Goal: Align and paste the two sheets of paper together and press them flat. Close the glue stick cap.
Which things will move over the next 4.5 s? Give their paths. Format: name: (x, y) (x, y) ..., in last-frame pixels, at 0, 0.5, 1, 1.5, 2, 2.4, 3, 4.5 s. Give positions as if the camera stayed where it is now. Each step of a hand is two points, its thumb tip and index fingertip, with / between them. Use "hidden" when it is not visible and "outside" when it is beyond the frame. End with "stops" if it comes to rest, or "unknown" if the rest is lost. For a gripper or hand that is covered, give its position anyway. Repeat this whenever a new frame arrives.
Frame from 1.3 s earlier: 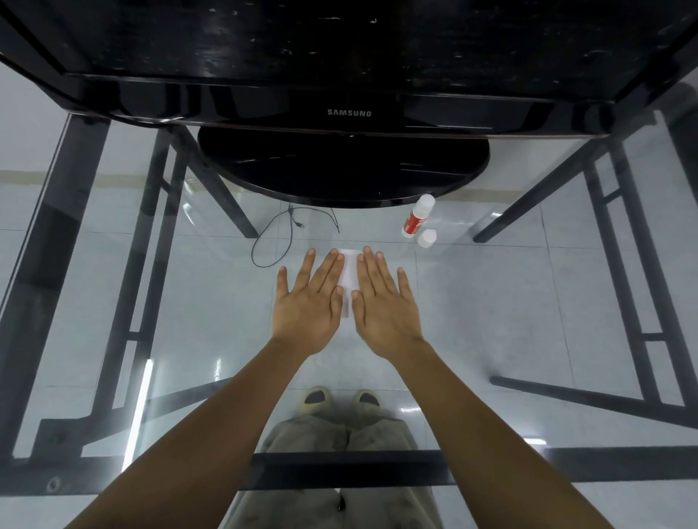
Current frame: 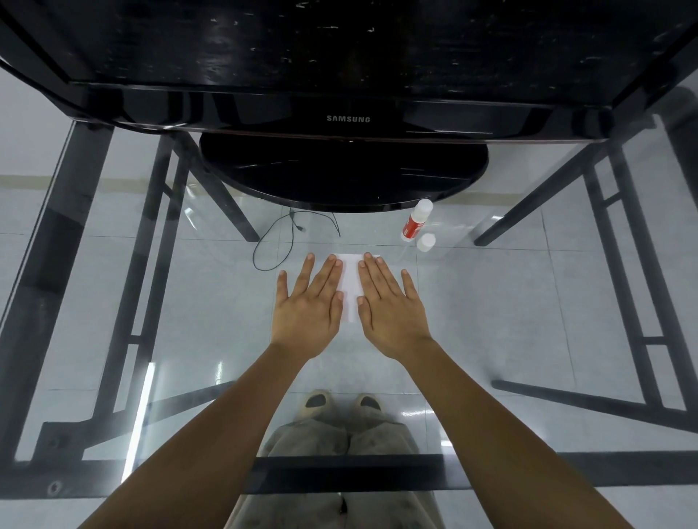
red and white glue stick: (417, 220) (417, 220) (417, 220) (417, 220) (413, 217) (390, 233) (385, 246) (408, 226)
left hand: (337, 292)/(333, 259) (336, 292)/(332, 263) (327, 274)/(320, 241) (408, 241)/(398, 206) (420, 231)/(407, 216) (387, 238)/(391, 227) (370, 259)/(355, 251) (364, 224)/(387, 255)
right hand: (360, 294)/(364, 257) (369, 296)/(378, 260) (391, 297)/(403, 261) (423, 305)/(447, 274) (424, 303)/(446, 273) (441, 267)/(444, 248) (394, 235)/(390, 234) (430, 201)/(413, 209)

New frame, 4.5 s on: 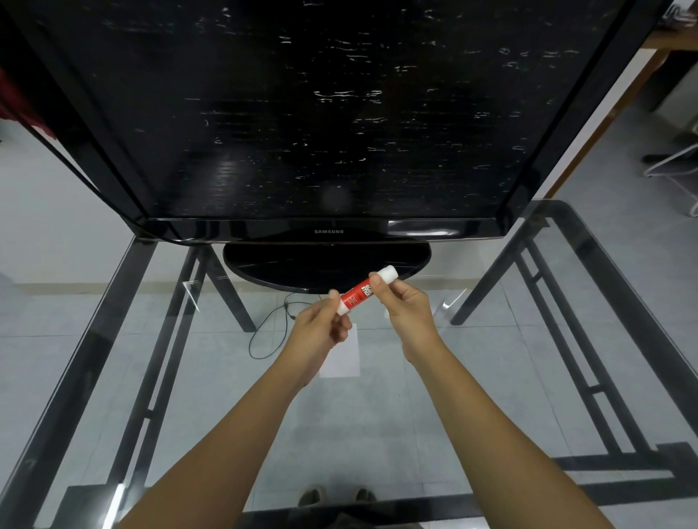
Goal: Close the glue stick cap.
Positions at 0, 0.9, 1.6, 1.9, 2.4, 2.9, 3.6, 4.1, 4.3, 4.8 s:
red and white glue stick: (362, 291) (365, 297) (359, 304) (362, 305) (359, 306) (347, 307) (345, 309) (354, 315) stops
white glue stick cap: (390, 311) (390, 311) (390, 311) (390, 311) (390, 311) (390, 311) (387, 290) (378, 301) stops
left hand: (337, 292)/(353, 310) (342, 302)/(355, 319) (334, 303)/(351, 334) (338, 306)/(357, 320) (344, 312)/(355, 313) (331, 316)/(340, 314) (328, 317)/(337, 315) (336, 320)/(342, 316) (337, 323)/(343, 320) (343, 322)/(348, 321)
right hand: (372, 276)/(365, 282) (371, 281)/(365, 288) (366, 287)/(360, 287) (369, 289)/(364, 288) (366, 292)/(361, 292) (394, 301)/(397, 292) (384, 294)/(389, 279) (375, 306)/(381, 293) (373, 311)/(378, 300) (375, 307)/(386, 295)

